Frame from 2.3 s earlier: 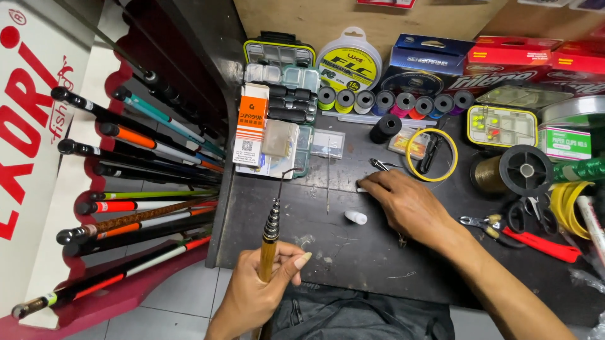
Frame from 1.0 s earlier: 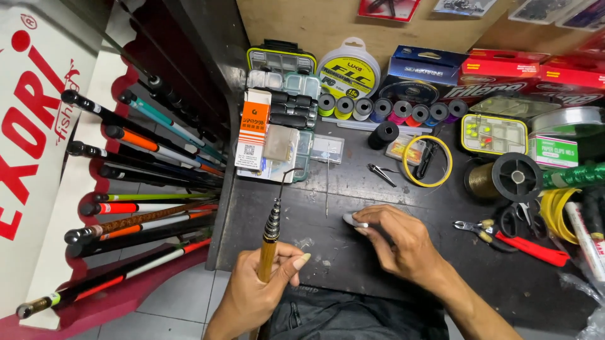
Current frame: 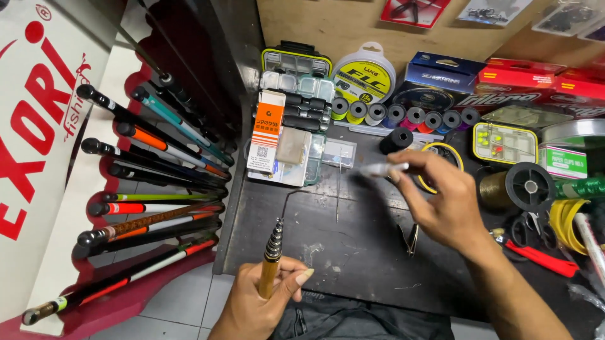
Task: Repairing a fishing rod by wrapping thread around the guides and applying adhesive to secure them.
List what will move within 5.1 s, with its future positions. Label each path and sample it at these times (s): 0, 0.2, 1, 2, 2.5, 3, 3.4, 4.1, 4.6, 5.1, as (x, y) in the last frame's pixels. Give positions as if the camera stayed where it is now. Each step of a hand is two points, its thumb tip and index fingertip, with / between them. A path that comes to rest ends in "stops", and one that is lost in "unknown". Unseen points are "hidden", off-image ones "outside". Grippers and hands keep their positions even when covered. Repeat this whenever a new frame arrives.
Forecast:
yellow telescopic fishing rod: (270, 265) (268, 268) (271, 266) (396, 237) (430, 250) (432, 252) (437, 256) (437, 254) (455, 268) (499, 285)
small white glue bottle: (380, 170) (367, 124) (339, 121) (354, 128) stops
left hand: (304, 272)/(308, 277) (302, 271)/(305, 277) (305, 270)/(307, 276) (411, 272)/(403, 282) (440, 284)/(430, 296) (452, 302)/(445, 303) (459, 307)/(446, 300) (454, 295)/(442, 294) (429, 287)/(439, 281) (504, 328)/(484, 295)
right hand: (393, 174)/(393, 162) (376, 120)/(375, 113) (342, 116)/(341, 103) (416, 279)/(397, 271) (477, 287)/(471, 290) (467, 293)/(462, 296) (482, 290)/(462, 271) (454, 306)/(443, 312) (482, 293)/(487, 272) (516, 287)/(498, 267)

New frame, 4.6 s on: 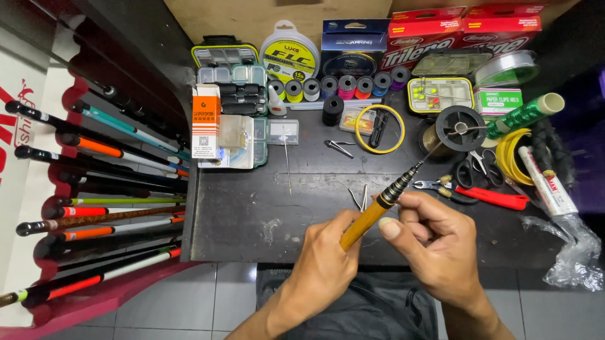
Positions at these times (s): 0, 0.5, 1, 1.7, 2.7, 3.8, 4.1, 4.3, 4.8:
yellow telescopic fishing rod: (376, 211) (398, 212) (390, 193) (403, 192) (416, 194) (411, 206) (404, 208) (403, 206) (399, 208)
left hand: (356, 232)/(363, 225) (400, 248)/(388, 225) (392, 213)/(389, 189) (405, 211)/(401, 188) (407, 212)/(408, 185) (410, 200)/(420, 194) (402, 197)/(418, 195) (399, 194)/(416, 193) (397, 193)/(419, 199)
right hand: (386, 223)/(391, 204) (411, 210)/(401, 198) (454, 200)/(445, 164) (435, 209)/(449, 200) (432, 207)/(450, 207) (447, 229)/(473, 216) (453, 212)/(444, 188) (454, 212)/(433, 194) (428, 211)/(421, 187)

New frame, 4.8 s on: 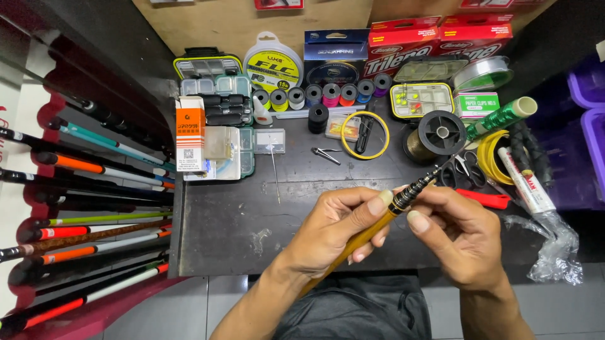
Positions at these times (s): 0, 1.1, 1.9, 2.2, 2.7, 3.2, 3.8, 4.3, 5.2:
yellow telescopic fishing rod: (386, 217) (390, 202) (395, 198) (392, 196) (388, 194) (396, 199) (396, 196) (402, 198) (404, 199)
left hand: (382, 204)/(404, 208) (391, 215)/(387, 184) (383, 191)/(388, 192) (385, 190)/(388, 188) (378, 188)/(378, 183) (389, 192)/(387, 187) (384, 187)/(386, 183) (392, 191)/(393, 189) (397, 192)/(398, 186)
right hand: (414, 219)/(406, 195) (406, 201)/(403, 184) (405, 199)/(415, 187) (446, 216)/(449, 196) (423, 216)/(428, 198) (429, 209)/(430, 201) (422, 207)/(423, 204) (434, 212)/(438, 213) (441, 211)/(437, 206)

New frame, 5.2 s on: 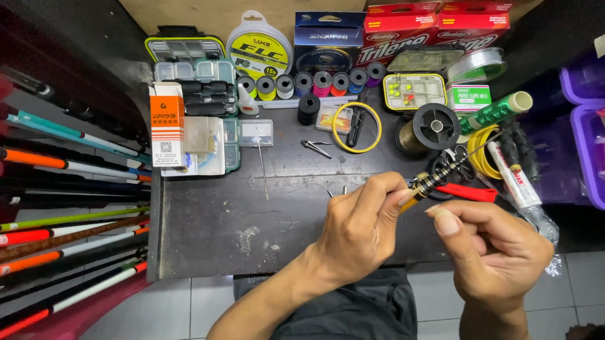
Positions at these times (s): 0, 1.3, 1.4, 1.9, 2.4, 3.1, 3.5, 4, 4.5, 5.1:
yellow telescopic fishing rod: (408, 202) (401, 213) (399, 212) (397, 203) (398, 197) (375, 196) (372, 192) (386, 176) (381, 173) (374, 179)
left hand: (401, 194)/(401, 188) (399, 195)/(395, 201) (398, 194)/(394, 200) (396, 188)/(389, 179) (400, 214)/(407, 198) (374, 208)/(374, 189) (375, 211)/(371, 178) (380, 190)/(387, 158) (383, 191)/(386, 159) (384, 205)/(386, 165)
right hand: (443, 213)/(438, 207) (417, 211)/(415, 194) (416, 208)/(415, 193) (415, 202)/(420, 193) (410, 201)/(413, 193) (446, 220)/(441, 217) (466, 212)/(463, 211) (469, 199)/(462, 198) (465, 191)/(458, 195) (455, 199)/(452, 197)

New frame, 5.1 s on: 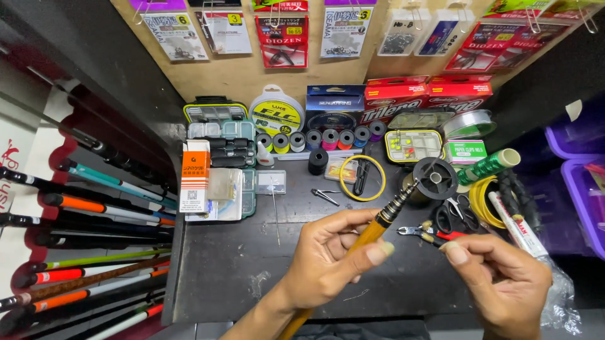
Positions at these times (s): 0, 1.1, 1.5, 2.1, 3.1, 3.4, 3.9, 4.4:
yellow telescopic fishing rod: (374, 229) (370, 217) (371, 215) (377, 226) (380, 229) (381, 229) (381, 230) (375, 230)
left hand: (383, 254)/(385, 217) (374, 234)/(373, 217) (368, 227)/(380, 215) (375, 239)/(386, 225) (385, 245)/(385, 235) (375, 238)/(388, 233) (377, 240)/(388, 234) (379, 245)/(376, 244)
right hand: (452, 249)/(450, 248) (446, 241)/(443, 240) (444, 239)/(440, 240) (450, 248)/(447, 250) (449, 250)/(445, 252) (449, 250)/(446, 252) (450, 253)/(448, 253) (460, 256)/(460, 255)

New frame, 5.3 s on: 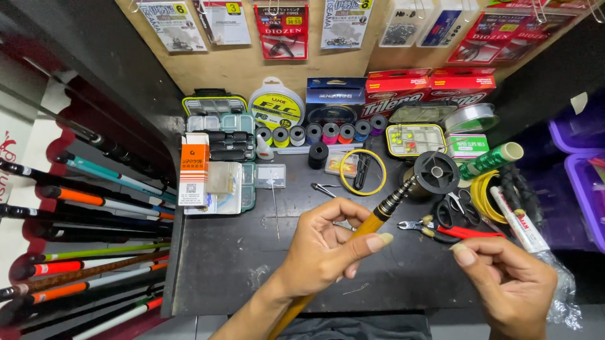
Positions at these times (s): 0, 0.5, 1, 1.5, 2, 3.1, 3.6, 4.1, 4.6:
yellow telescopic fishing rod: (372, 223) (377, 222) (378, 223) (375, 220) (378, 224) (378, 227) (384, 230) (382, 234) (333, 237)
left hand: (381, 242)/(369, 225) (374, 235)/(382, 226) (383, 239)/(379, 230) (369, 225)/(386, 228) (382, 240)/(373, 234) (385, 246)/(375, 231) (381, 238)/(392, 237) (402, 238)/(362, 261) (349, 241)/(330, 266)
right hand: (460, 250)/(458, 250) (459, 248)/(456, 248) (460, 246)/(461, 245) (461, 245)/(461, 247) (456, 248)/(454, 248) (443, 250)/(443, 251) (440, 249)/(440, 250) (428, 249)/(429, 252) (384, 233)/(375, 229)

